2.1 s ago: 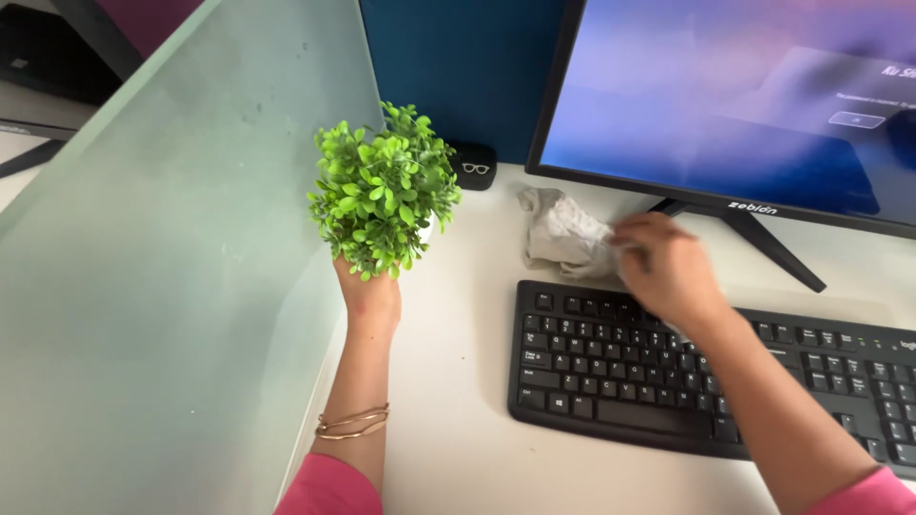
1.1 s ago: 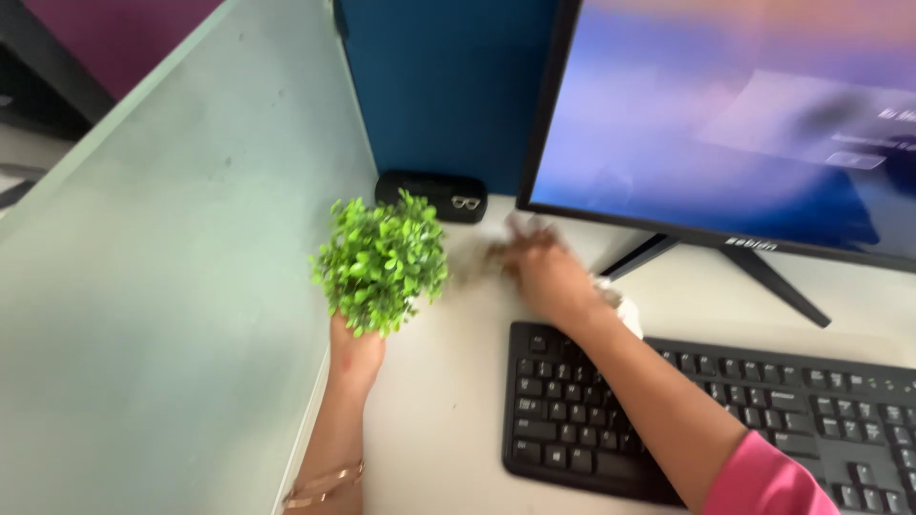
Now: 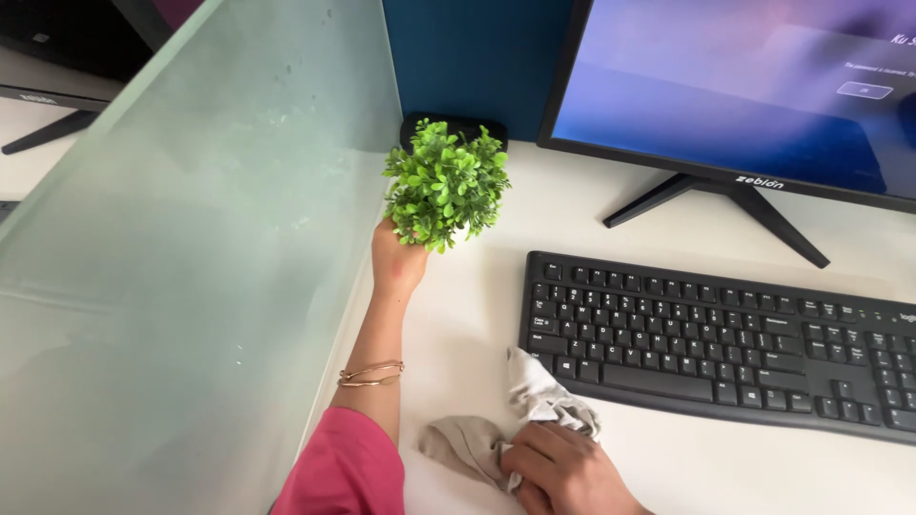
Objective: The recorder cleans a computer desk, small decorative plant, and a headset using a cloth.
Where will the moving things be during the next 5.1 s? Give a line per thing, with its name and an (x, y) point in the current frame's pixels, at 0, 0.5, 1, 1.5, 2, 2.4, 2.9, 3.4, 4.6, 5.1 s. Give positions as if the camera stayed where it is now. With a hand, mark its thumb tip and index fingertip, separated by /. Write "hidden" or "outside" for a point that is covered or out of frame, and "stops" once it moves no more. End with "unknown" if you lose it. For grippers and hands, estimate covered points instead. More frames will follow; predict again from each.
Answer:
off-white cleaning cloth: (515, 425) (522, 413) (491, 292) (429, 472) (458, 435) (655, 432) (638, 495) outside (746, 472) (446, 485)
left hand: (435, 222)/(422, 213) (434, 208)/(413, 199) (399, 258)/(383, 229) (339, 367)/(350, 342) (370, 435)/(370, 395) (402, 438)/(397, 390) (415, 441)/(405, 394) (414, 441)/(404, 394) (366, 447)/(359, 402) (367, 444)/(357, 420)
right hand: (522, 484)/(509, 470) (518, 478)/(506, 464) (483, 338)/(489, 280) outside/(340, 500) (434, 470)/(416, 418) (687, 479)/(667, 420) outside/(587, 481) outside/(844, 474) outside/(740, 488) outside/(422, 473)

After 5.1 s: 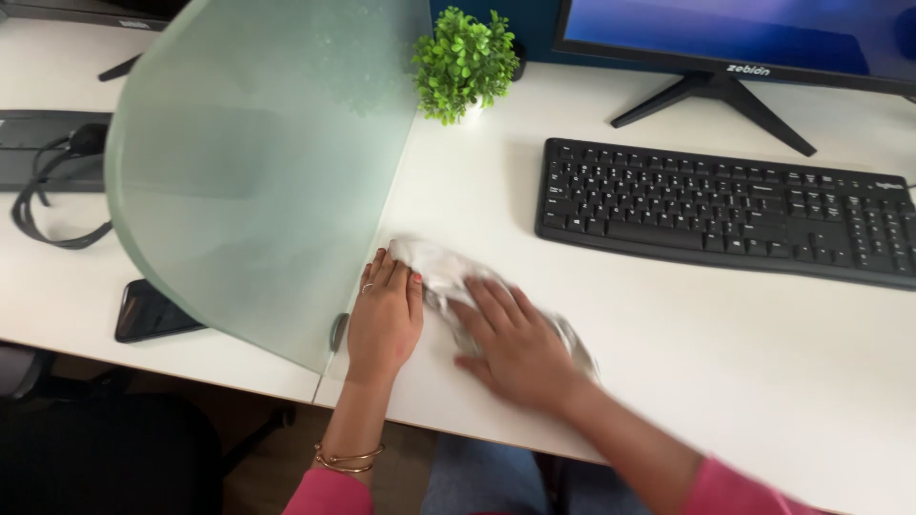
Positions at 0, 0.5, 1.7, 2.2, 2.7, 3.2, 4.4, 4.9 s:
off-white cleaning cloth: (475, 300) (466, 337) (474, 312) (490, 354) outside (661, 332) outside (656, 324)
left hand: (414, 276)/(405, 266) (396, 267)/(389, 234) (400, 257)/(395, 220) (413, 267)/(407, 221) (532, 257)/(505, 214) (532, 260)/(509, 219) (525, 251)/(507, 215) (518, 260)/(504, 217)
right hand: (457, 354)/(457, 293) (421, 388)/(398, 338) (432, 369)/(402, 340) (434, 397)/(416, 365) (875, 357)/(912, 325) (654, 369)/(643, 326) (858, 358)/(891, 315) (639, 366)/(635, 325)

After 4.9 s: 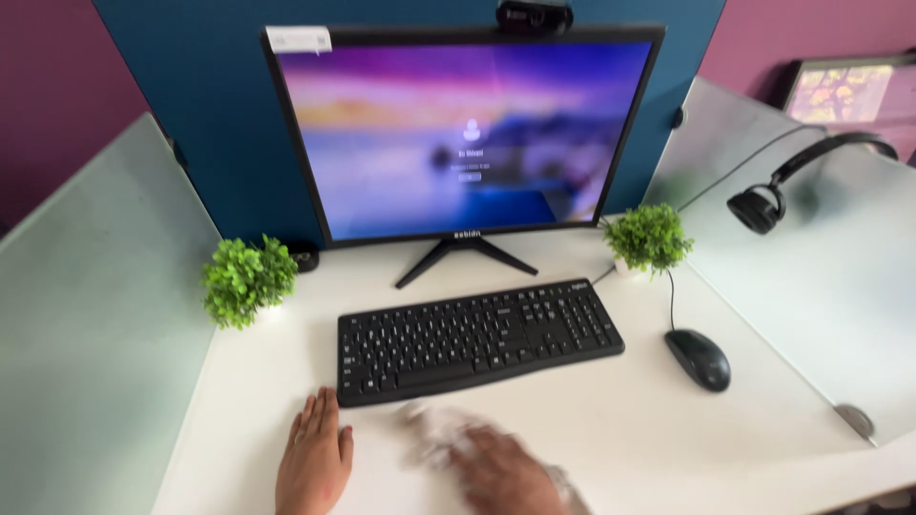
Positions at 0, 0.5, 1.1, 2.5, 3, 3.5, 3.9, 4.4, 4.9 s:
off-white cleaning cloth: (472, 446) (555, 402) (545, 425) (545, 425) (545, 425) (545, 425) (452, 466) (443, 350) (594, 363)
left hand: (346, 429)/(326, 392) (348, 431)/(327, 391) (352, 418)/(327, 393) (356, 423)/(329, 400) (357, 421)/(332, 405) (372, 421)/(335, 403) (379, 426)/(344, 398) (378, 430)/(354, 396) (378, 426)/(353, 394)
right hand: (475, 492)/(459, 453) (530, 431)/(527, 396) (601, 357)/(622, 339) (595, 364)/(630, 339) (596, 366)/(628, 338) (589, 367)/(623, 334) (478, 484)/(454, 444) (451, 360)/(447, 345) (566, 385)/(599, 346)

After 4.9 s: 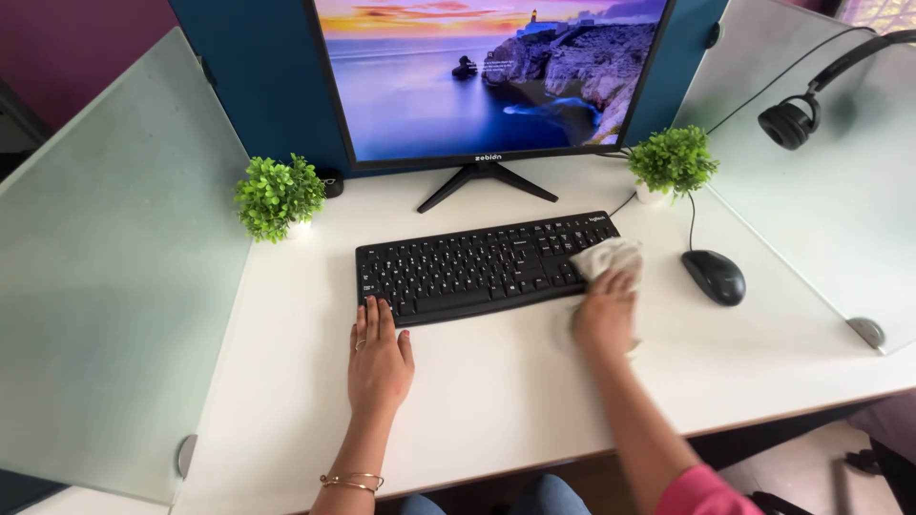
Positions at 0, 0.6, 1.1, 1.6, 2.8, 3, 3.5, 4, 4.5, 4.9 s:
off-white cleaning cloth: (608, 283) (515, 331) (633, 321) (633, 321) (415, 415) (408, 418) (700, 350) (464, 405) (356, 325) (317, 334)
left hand: (402, 329)/(378, 301) (417, 334)/(397, 301) (424, 339)/(384, 304) (420, 338)/(384, 305) (317, 381)/(301, 358) (316, 381)/(302, 357) (321, 386)/(303, 357) (315, 385)/(296, 357) (273, 377)/(254, 355) (254, 379)/(243, 353)
right hand: (580, 302)/(615, 266) (526, 358)/(511, 320) (697, 284)/(763, 251) (695, 285)/(744, 246) (332, 440)/(341, 381) (336, 445)/(325, 397) (655, 337)/(665, 303) (391, 399)/(405, 346) (290, 324)/(305, 285) (266, 353)/(254, 324)

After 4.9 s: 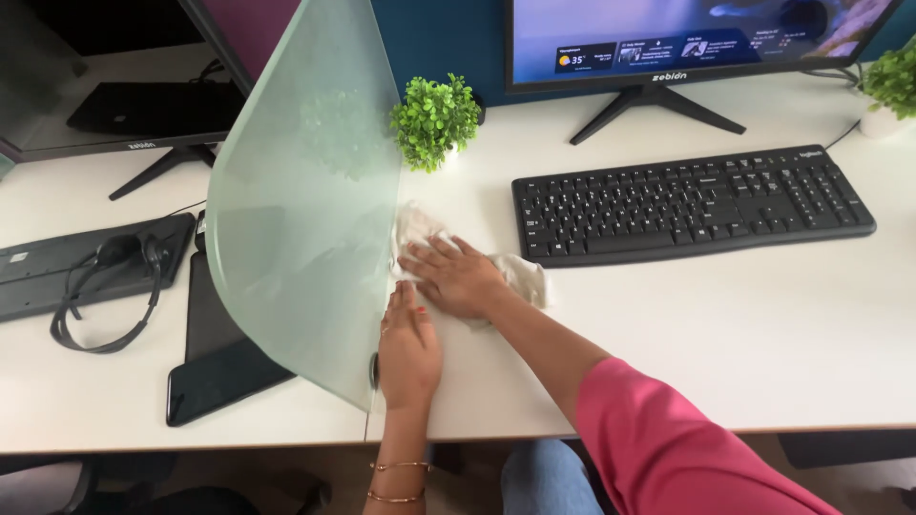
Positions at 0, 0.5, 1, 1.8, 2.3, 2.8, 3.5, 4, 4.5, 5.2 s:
off-white cleaning cloth: (465, 267) (513, 354) (665, 336) (698, 332) outside (747, 358) outside (787, 339) outside (812, 329)
left hand: (420, 311)/(403, 283) (420, 325)/(409, 296) (521, 294)/(495, 262) (538, 297)/(514, 266) (539, 298)/(513, 264) (542, 296)/(518, 264) stops
right hand: (419, 284)/(404, 254) (449, 389)/(436, 340) (611, 340)/(598, 292) (638, 327)/(640, 280) (852, 282)/(861, 245) (671, 344)/(677, 296) (888, 287)/(908, 248) (704, 322)/(702, 276) (895, 297)/(911, 257) (750, 317)/(742, 276)

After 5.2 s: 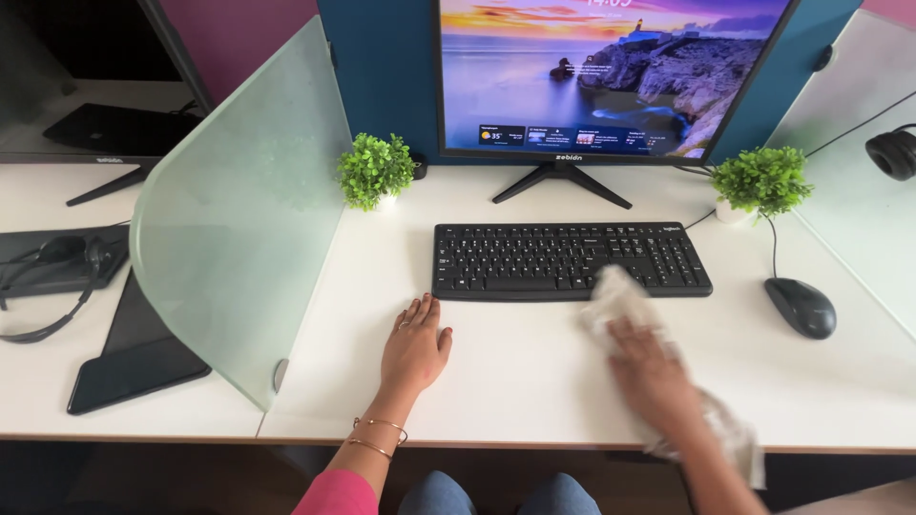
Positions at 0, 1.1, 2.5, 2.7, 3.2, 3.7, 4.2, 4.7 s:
off-white cleaning cloth: (661, 375) (756, 378) (723, 383) (806, 383) (739, 361) (694, 263) (696, 216) (719, 173)
left hand: (445, 328)/(431, 299) (446, 327)/(430, 299) (572, 343)/(551, 301) (578, 344)/(555, 304) (566, 311)/(548, 271) (522, 237)/(510, 200) (524, 191)/(516, 152) (518, 146)/(507, 96)
right hand: (614, 362)/(610, 327) (706, 331)/(718, 305) (687, 382)/(675, 344) (754, 374)/(748, 338) (724, 334)/(706, 309) (708, 242)/(697, 212) (715, 196)/(702, 166) (740, 151)/(718, 104)

